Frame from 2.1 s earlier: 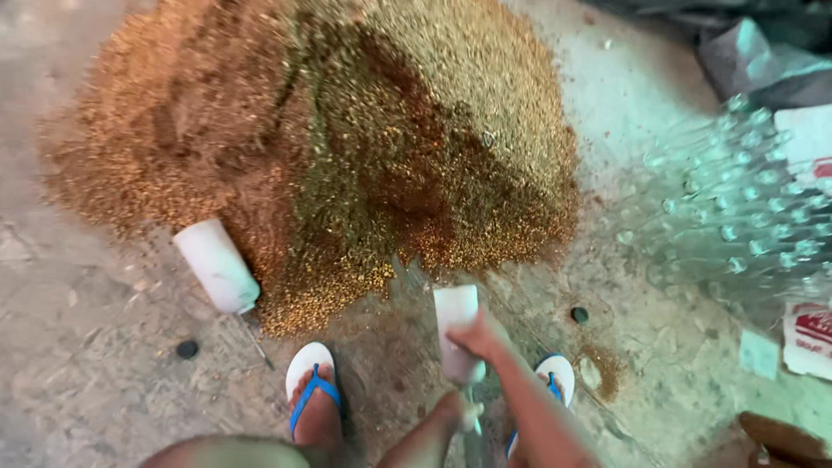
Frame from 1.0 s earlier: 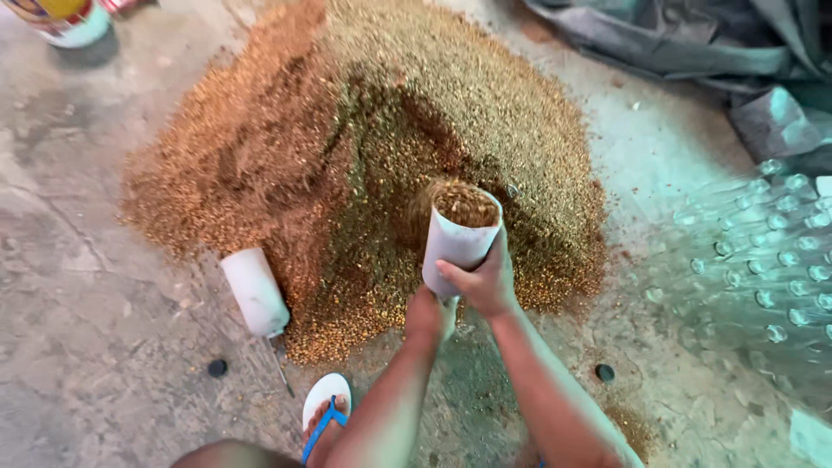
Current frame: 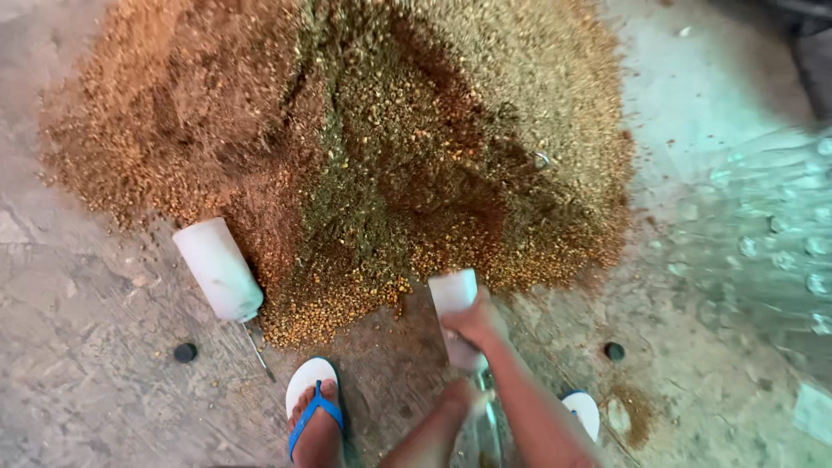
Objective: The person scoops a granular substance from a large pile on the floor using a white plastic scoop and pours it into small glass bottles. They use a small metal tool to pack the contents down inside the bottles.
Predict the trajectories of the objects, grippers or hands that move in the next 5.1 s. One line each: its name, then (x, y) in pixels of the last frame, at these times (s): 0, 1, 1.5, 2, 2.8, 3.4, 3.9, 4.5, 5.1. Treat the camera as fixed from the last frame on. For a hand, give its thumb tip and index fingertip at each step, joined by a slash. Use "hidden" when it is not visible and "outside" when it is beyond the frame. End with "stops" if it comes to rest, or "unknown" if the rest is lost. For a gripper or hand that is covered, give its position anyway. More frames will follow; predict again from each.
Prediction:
white plastic funnel scoop: (458, 316) (476, 265) (466, 287) (456, 248) (459, 275) (466, 264) (467, 269) (456, 260) (476, 275)
clear glass bottle: (487, 426) (447, 348) (436, 345) (444, 331) (455, 308) stops
thin metal rod with loop handle: (542, 160) (542, 160) (542, 160) (542, 160) (532, 144) outside hidden (530, 439) (556, 439)
left hand: (495, 394)/(472, 394) (448, 296)/(447, 283) (439, 295)/(439, 290) (423, 265)/(420, 255) (511, 316)/(426, 231) (499, 306)/(443, 220) (500, 312)/(442, 223) (490, 322)/(440, 226) (497, 329)/(457, 238)
right hand: (446, 320)/(473, 301) (438, 290)/(507, 236) (431, 324)/(486, 262) (427, 281)/(478, 225) (515, 130)/(516, 163) outside unknown

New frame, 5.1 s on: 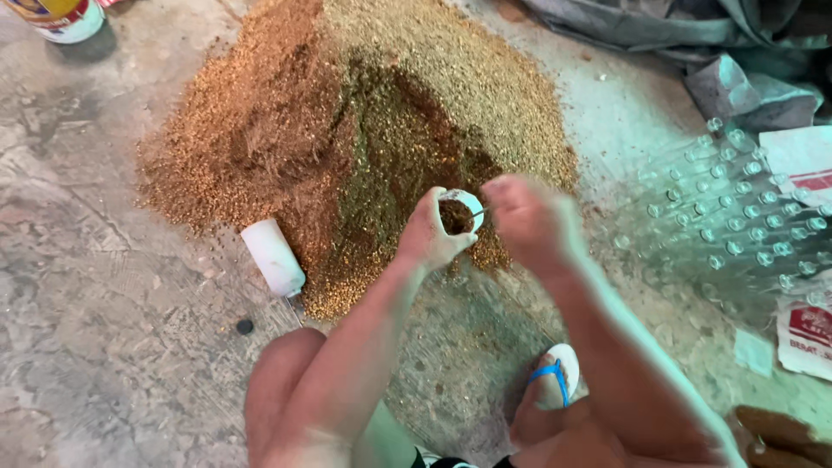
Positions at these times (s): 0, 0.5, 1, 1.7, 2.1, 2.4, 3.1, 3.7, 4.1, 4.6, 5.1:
thin metal rod with loop handle: (482, 211) (487, 214) (460, 219) (476, 206) (462, 217) (479, 211) (491, 209) (462, 227) (470, 217) (473, 220) (478, 209)
right hand: (493, 179)/(484, 201) (513, 173)/(504, 185) (467, 198)/(465, 217) (500, 162)/(493, 193) (465, 191)/(465, 198) (499, 176)/(497, 186) (520, 158)/(506, 177) (466, 193)/(468, 200) (478, 176)/(483, 188) (481, 185)/(490, 196) (490, 168)/(495, 186)

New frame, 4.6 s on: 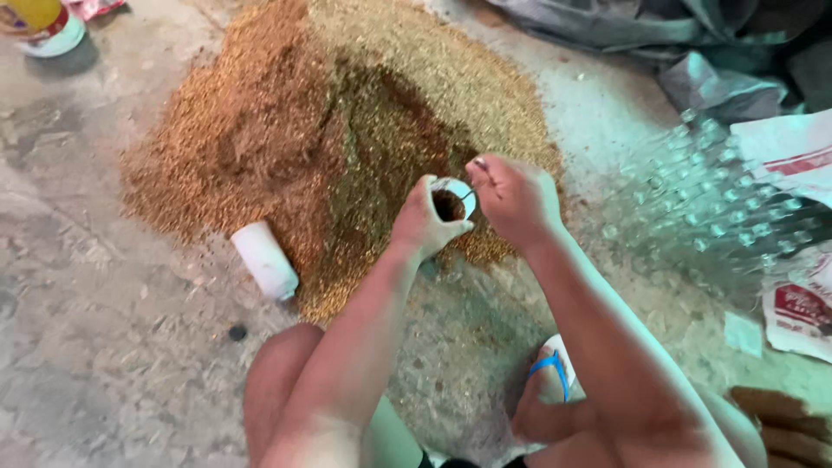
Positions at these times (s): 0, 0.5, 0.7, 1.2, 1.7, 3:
thin metal rod with loop handle: (469, 192) (473, 182) (458, 199) (504, 171) (471, 192) (464, 190)
right hand: (474, 167)/(483, 179) (482, 150)/(487, 169) (461, 169)/(463, 178) (542, 121)/(524, 141) (491, 171)/(475, 176) (471, 152)/(462, 164)

